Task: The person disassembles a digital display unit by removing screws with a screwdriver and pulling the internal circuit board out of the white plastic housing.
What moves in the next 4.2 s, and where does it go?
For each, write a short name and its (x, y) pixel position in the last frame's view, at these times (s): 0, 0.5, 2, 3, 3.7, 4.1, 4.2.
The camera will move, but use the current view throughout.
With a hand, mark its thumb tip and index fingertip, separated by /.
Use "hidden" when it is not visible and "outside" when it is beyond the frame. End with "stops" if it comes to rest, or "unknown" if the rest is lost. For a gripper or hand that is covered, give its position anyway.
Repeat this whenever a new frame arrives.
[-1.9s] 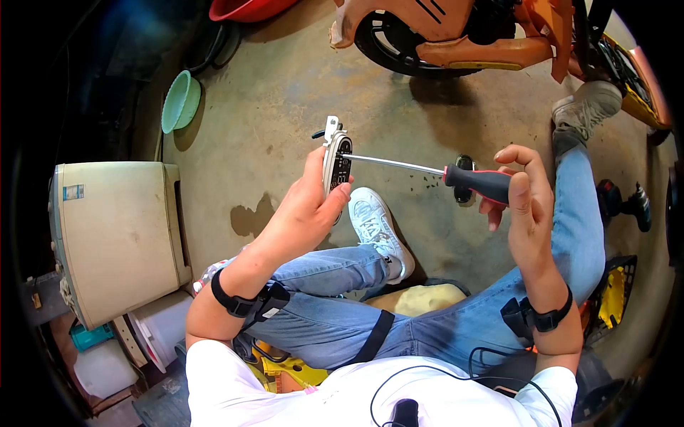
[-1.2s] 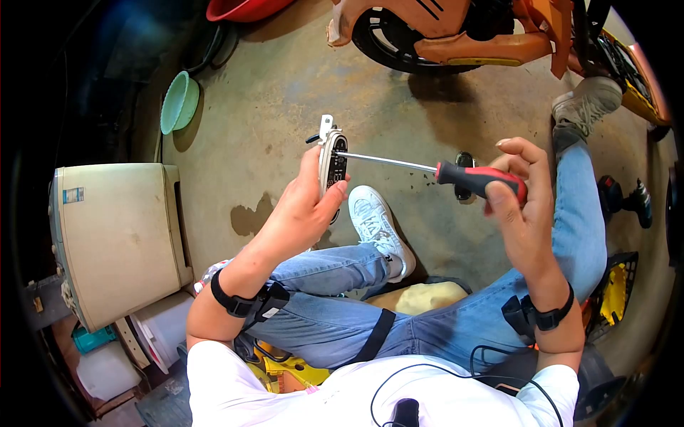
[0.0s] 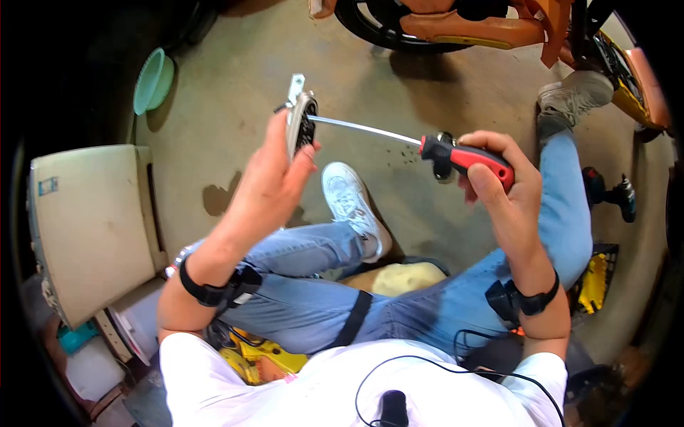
oval digital display unit in white plastic housing: (302, 124) (248, 126) (185, 95) (229, 84) (277, 47) (279, 53) (278, 55)
screwdriver with red and black handle: (421, 145) (436, 155) (464, 301) (580, 137) (520, 87) stops
left hand: (308, 148)/(301, 110) (238, 90)/(261, 72) (196, 107)/(209, 56) (234, 32)/outside (299, 7)/(287, 2) (294, 13)/(288, 2) (287, 10)/(288, 7)
right hand: (469, 162)/(466, 142) (436, 155)/(440, 141) outside/(566, 345) unknown

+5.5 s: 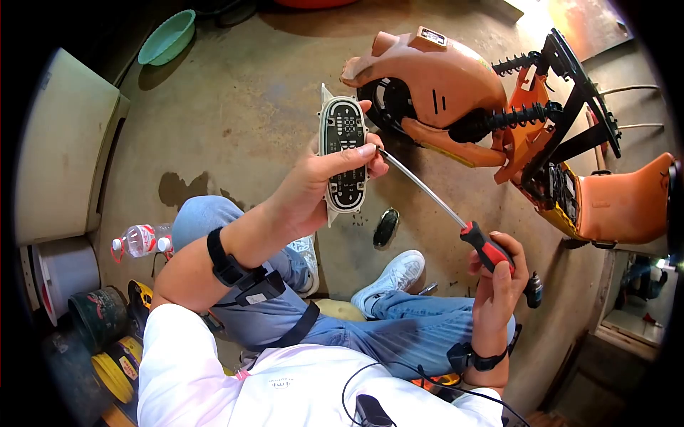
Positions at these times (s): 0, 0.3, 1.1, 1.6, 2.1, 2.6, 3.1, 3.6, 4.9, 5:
oval digital display unit in white plastic housing: (344, 152) (342, 151) (354, 152) (348, 169) (353, 175) (358, 174) (353, 175) (357, 188) (353, 191) (353, 192)
screwdriver with red and black handle: (463, 226) (464, 228) (465, 227) (491, 226) (476, 239) (472, 235) (458, 229) (456, 229) (447, 233) (450, 234)
left hand: (369, 145)/(366, 106) (370, 149)/(367, 104) (382, 168)/(378, 120) (363, 165)/(374, 123) (374, 177)/(377, 131) (381, 182)/(385, 144) (371, 187)/(367, 136) (375, 205)/(375, 148) (378, 198)/(375, 147) (378, 197)/(375, 147)
right hand: (505, 261)/(492, 233) (506, 260)/(494, 235) (502, 248)/(503, 232) (532, 260)/(524, 238) (519, 271)/(516, 247) (512, 268)/(512, 246) (481, 270)/(509, 244) (507, 253)/(505, 231) (486, 264)/(492, 236) (491, 262)/(495, 235)

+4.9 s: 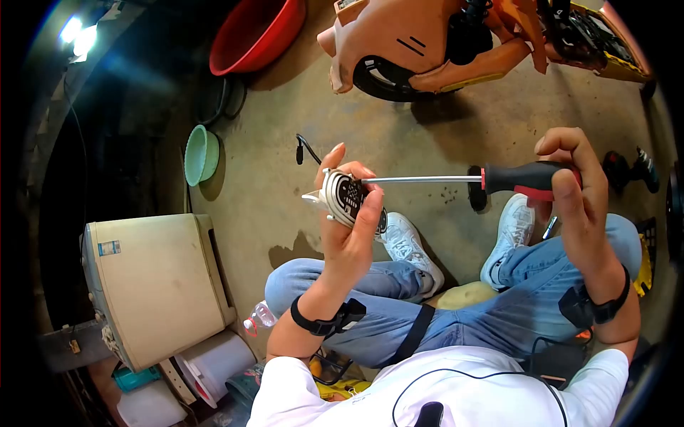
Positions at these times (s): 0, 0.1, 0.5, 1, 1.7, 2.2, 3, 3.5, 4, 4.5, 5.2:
oval digital display unit in white plastic housing: (349, 200) (350, 200) (348, 202) (350, 200) (353, 201) (336, 244) (329, 243) (346, 206) (353, 201) (360, 198) (372, 201)
screwdriver with red and black handle: (479, 178) (479, 178) (478, 181) (480, 177) (483, 176) (492, 203) (488, 203) (483, 188) (483, 182) (476, 183) (485, 185)
left hand: (377, 190)/(344, 148) (377, 190)/(344, 147) (377, 191)/(343, 149) (381, 195)/(344, 147) (385, 194)/(346, 146) (379, 234)/(274, 235) (372, 224)/(275, 210) (376, 198)/(327, 146) (385, 196)/(342, 143) (390, 196)/(357, 145) (397, 198)/(372, 149)
right hand: (546, 190)/(539, 145) (548, 184)/(539, 142) (561, 166)/(539, 144) (552, 165)/(538, 142) (557, 174)/(549, 120) (575, 161)/(543, 141) (572, 199)/(549, 131) (563, 208)/(553, 130) (557, 192)/(547, 130) (546, 192)/(540, 116) (555, 189)/(552, 137)

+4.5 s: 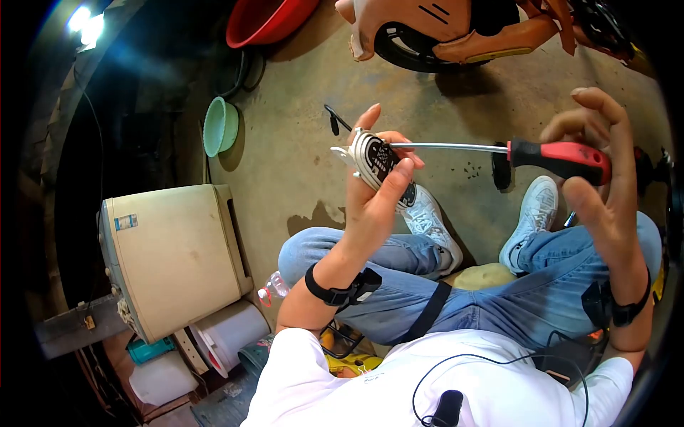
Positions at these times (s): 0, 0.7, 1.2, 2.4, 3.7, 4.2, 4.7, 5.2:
oval digital display unit in white plastic housing: (378, 163) (391, 167) (385, 163) (357, 155) (308, 182) (317, 173) (326, 186) (329, 193)
screwdriver with red and black handle: (504, 151) (513, 155) (508, 157) (461, 164) (505, 129) (510, 149) (535, 161) (535, 167)
left hand: (410, 162)/(376, 107) (418, 165)/(393, 113) (413, 161)/(388, 110) (352, 138)/(337, 112) (317, 164)/(302, 128) (344, 160)/(320, 130) (358, 172)/(324, 148) (364, 176)/(325, 157)
right hand: (580, 167)/(572, 87) (588, 166)/(584, 112) (560, 179)/(564, 143) (460, 166)/(464, 151) (571, 142)/(549, 116) (567, 161)/(551, 128) (593, 176)/(578, 135) (589, 179)/(578, 138)

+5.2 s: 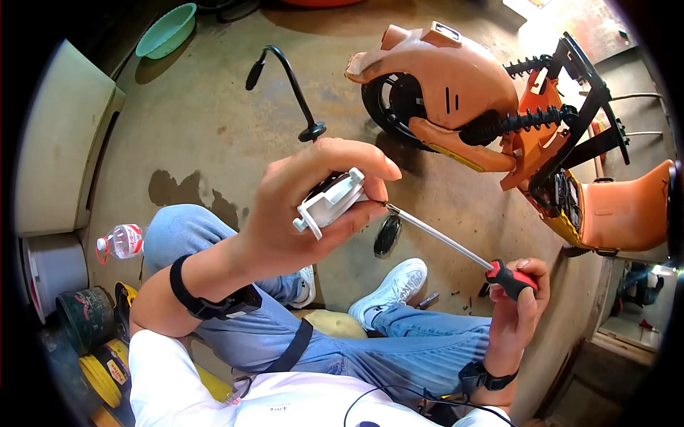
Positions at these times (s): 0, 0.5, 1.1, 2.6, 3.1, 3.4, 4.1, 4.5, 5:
oval digital display unit in white plastic housing: (333, 201) (352, 219) (334, 171) (342, 201) (336, 202) (335, 201) (335, 200) (335, 202) (335, 196)
screwdriver with red and black handle: (487, 266) (477, 263) (491, 255) (442, 278) (437, 275) (435, 276) (432, 274) (431, 274) (432, 265)
left hand: (378, 206)/(382, 168) (365, 207)/(385, 188) (371, 204)/(382, 152) (353, 170)/(367, 147) (352, 169)/(355, 144) (353, 169)/(356, 142) (352, 169)/(353, 142) stops
right hand: (531, 289)/(523, 261) (514, 293)/(526, 253) (533, 280)/(527, 254) (492, 298)/(494, 269) (498, 297)/(488, 253) (498, 299)/(492, 259) (493, 294)/(489, 260) (484, 290)/(485, 258) (479, 284)/(489, 245)

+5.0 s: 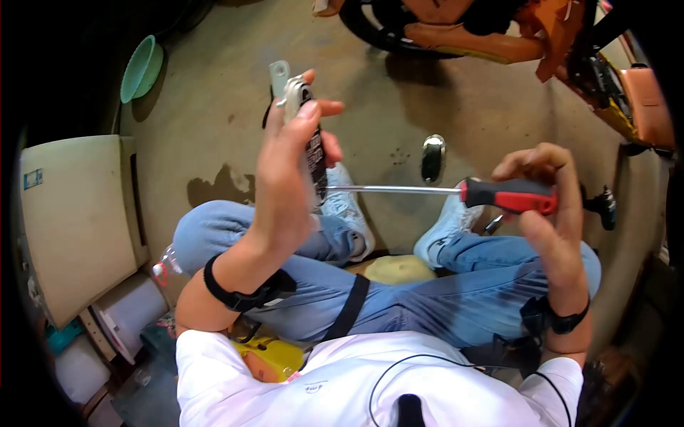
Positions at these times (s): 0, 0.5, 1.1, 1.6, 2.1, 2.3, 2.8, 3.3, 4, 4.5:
screwdriver with red and black handle: (457, 191) (450, 194) (447, 199) stops
right hand: (526, 210)/(532, 147) (511, 213)/(515, 167) (512, 195)/(515, 163) (520, 210)/(520, 159) (515, 209)/(519, 156) (507, 201)/(510, 145) (518, 214)/(520, 150) (522, 220)/(530, 160) (517, 212)/(523, 161) (518, 227)/(520, 169)

